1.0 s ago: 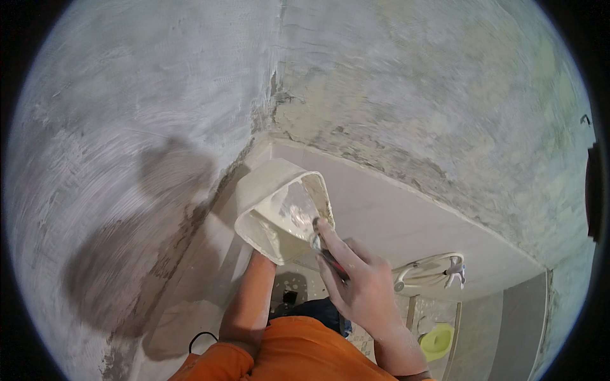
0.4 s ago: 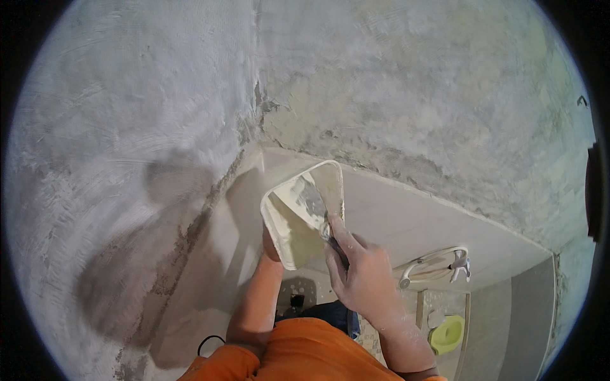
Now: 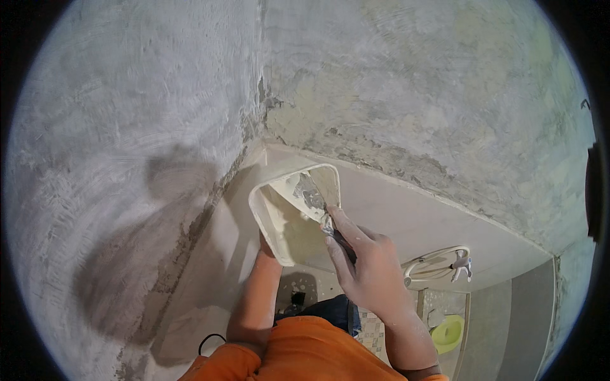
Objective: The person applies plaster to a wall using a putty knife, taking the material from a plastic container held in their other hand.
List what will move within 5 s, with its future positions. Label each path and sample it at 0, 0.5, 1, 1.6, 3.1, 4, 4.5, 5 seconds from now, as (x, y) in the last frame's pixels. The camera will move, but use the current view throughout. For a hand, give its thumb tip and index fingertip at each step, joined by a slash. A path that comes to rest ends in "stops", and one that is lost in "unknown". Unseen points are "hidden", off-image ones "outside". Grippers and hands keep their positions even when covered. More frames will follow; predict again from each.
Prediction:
white rectangular plastic container: (292, 214) (290, 207) (301, 211) (301, 204) (279, 211) (268, 200) (281, 191) (279, 135)
putty knife with black and red handle: (322, 215) (324, 205) (314, 208) (319, 224) (308, 248) (331, 271) (359, 243) (417, 79)
left hand: (267, 202)/(288, 187) (263, 199)/(284, 184) (281, 217)/(291, 199) (284, 211)/(291, 197) (266, 208)/(276, 192) (234, 198)/(253, 185) (250, 195)/(273, 186) (241, 156)/(277, 140)
right hand: (333, 247)/(335, 216) (334, 240)/(336, 209) (322, 256)/(327, 209) (329, 270)/(330, 228) (324, 280)/(324, 249) (344, 288)/(340, 268) (381, 255)/(350, 261) (438, 107)/(437, 105)

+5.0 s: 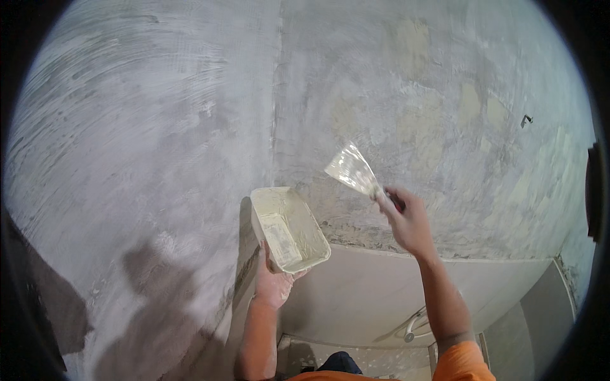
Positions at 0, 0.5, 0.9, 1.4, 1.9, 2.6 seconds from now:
white rectangular plastic container: (289, 230) (289, 249) (298, 250) (289, 254) (302, 253) (292, 255)
putty knife with black and red handle: (369, 184) (349, 122) (396, 100) (335, 133) (328, 111) (346, 75)
left hand: (266, 243)/(287, 233) (264, 260)/(283, 248) (273, 264)/(291, 256) (267, 265)/(283, 258) (281, 262)/(295, 256) (273, 266)/(287, 257)
right hand: (382, 198)/(384, 196) (361, 126)/(380, 126) (402, 98)/(421, 96) (347, 120)/(349, 119) (335, 100)/(334, 95) (353, 68)/(358, 52)

